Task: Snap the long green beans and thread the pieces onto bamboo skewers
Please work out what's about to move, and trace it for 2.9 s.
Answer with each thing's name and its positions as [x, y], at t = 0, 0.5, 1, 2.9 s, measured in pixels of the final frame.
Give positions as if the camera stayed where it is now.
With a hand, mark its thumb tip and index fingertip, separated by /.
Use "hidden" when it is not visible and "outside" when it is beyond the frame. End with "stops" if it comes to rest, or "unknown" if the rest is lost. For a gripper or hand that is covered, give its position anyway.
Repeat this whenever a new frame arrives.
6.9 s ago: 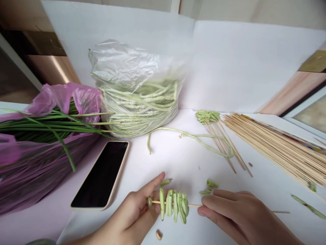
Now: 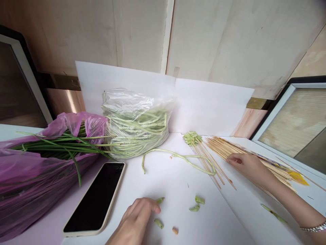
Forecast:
long green bean: [184, 158] [179, 156] [187, 160] [191, 167]
right hand: [227, 154]/[229, 154] [180, 157]/[180, 153] [202, 157]/[197, 156] [193, 202]/[183, 205]

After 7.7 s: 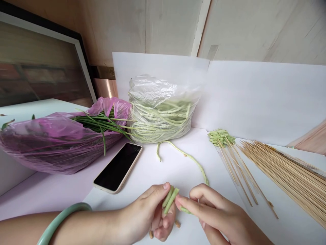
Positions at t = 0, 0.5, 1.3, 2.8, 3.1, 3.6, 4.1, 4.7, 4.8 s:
long green bean: [204, 176] [206, 184] [203, 184] [202, 188] [200, 189] [198, 188] [197, 178] [199, 183] [200, 185]
bunch of snapped bean pieces: [171, 199] [180, 211] [171, 213] [173, 221] [174, 223] [175, 213] [171, 199] [176, 203] [176, 203]
left hand: [172, 179]/[170, 215] [188, 207]/[183, 233] [182, 227]/[168, 231] [189, 241]/[166, 238] [191, 244]/outside [188, 227]/[175, 239] [178, 194]/[179, 208] [189, 209]/[183, 218] [191, 211]/[182, 221]
right hand: [203, 215]/[173, 201] [204, 230]/[203, 231] [195, 223]/[195, 237] [188, 233]/[204, 241] [189, 242]/outside [188, 232]/[193, 231] [193, 206]/[191, 214] [185, 229]/[193, 224] [184, 228]/[196, 226]

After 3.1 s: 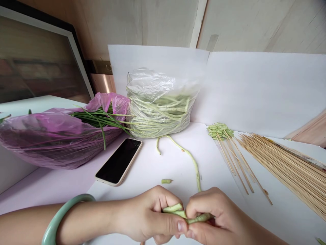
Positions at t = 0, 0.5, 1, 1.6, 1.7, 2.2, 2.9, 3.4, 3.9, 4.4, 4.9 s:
long green bean: [198, 178] [197, 178] [196, 169] [198, 173] [198, 175] [194, 169] [196, 172] [194, 178] [191, 180] [189, 171] [203, 169]
bunch of snapped bean pieces: [174, 210] [174, 200] [171, 189] [176, 192] [175, 192] [174, 191] [173, 193] [175, 202] [177, 233] [170, 182] [171, 186]
left hand: [190, 228]/[175, 233] [187, 211]/[174, 224] [177, 183]/[179, 197] [188, 197]/[183, 206] [190, 199]/[181, 208] [189, 200]/[177, 205] [191, 204]/[175, 207] [187, 222]/[173, 224] [177, 244]/[162, 240] [182, 185]/[174, 197] [174, 191]/[177, 191]
right hand: [188, 226]/[208, 235] [187, 217]/[192, 217] [192, 194]/[190, 201] [185, 215]/[192, 211] [184, 215]/[194, 212] [192, 207]/[192, 203] [188, 201]/[188, 209] [187, 219]/[199, 228] [185, 225]/[186, 226] [192, 189]/[197, 208] [197, 194]/[189, 208]

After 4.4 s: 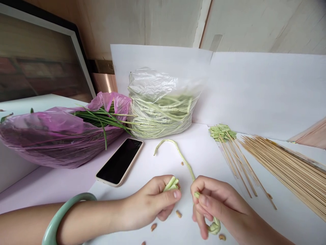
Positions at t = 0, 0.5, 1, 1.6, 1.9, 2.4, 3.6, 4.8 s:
long green bean: [192, 173] [206, 172] [199, 162] [207, 168] [206, 170] [204, 170] [200, 176] [201, 165]
bunch of snapped bean pieces: [172, 184] [172, 188] [172, 188] [173, 194] [174, 193] [172, 190] [176, 223] [171, 187]
left hand: [185, 188]/[176, 200] [176, 194]/[179, 194] [177, 194]/[182, 193] [181, 187]/[184, 200] [191, 216]/[184, 209] [190, 209]/[179, 202] [188, 244]/[170, 233] [180, 181]/[181, 190]
right hand: [195, 193]/[200, 212] [200, 198]/[191, 211] [201, 197]/[201, 196] [194, 199]/[185, 209] [195, 202]/[196, 205] [193, 200]/[187, 200] [193, 225]/[192, 232] [197, 190]/[194, 190]

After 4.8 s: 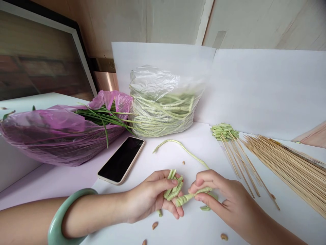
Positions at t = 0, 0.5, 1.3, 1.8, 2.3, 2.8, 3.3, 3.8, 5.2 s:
long green bean: [204, 165] [201, 170] [194, 170] [193, 171] [187, 178] [186, 176] [189, 173] [189, 173] [192, 168]
bunch of snapped bean pieces: [173, 186] [176, 190] [174, 188] [172, 185] [176, 215] [174, 199] [184, 202] [179, 216] [173, 213]
left hand: [182, 181]/[183, 189] [195, 216]/[188, 200] [193, 206]/[184, 204] [193, 206]/[181, 189] [195, 242]/[188, 226] [193, 226]/[184, 202] [178, 211]/[197, 203] [174, 216]/[192, 203] [180, 184]/[176, 196]
right hand: [199, 190]/[196, 189] [195, 198]/[191, 195] [192, 199]/[189, 207] [190, 202]/[192, 221] [191, 238]/[212, 236] [202, 204]/[213, 212] [207, 186]/[209, 192] [204, 183]/[207, 193] [192, 190]/[188, 195]

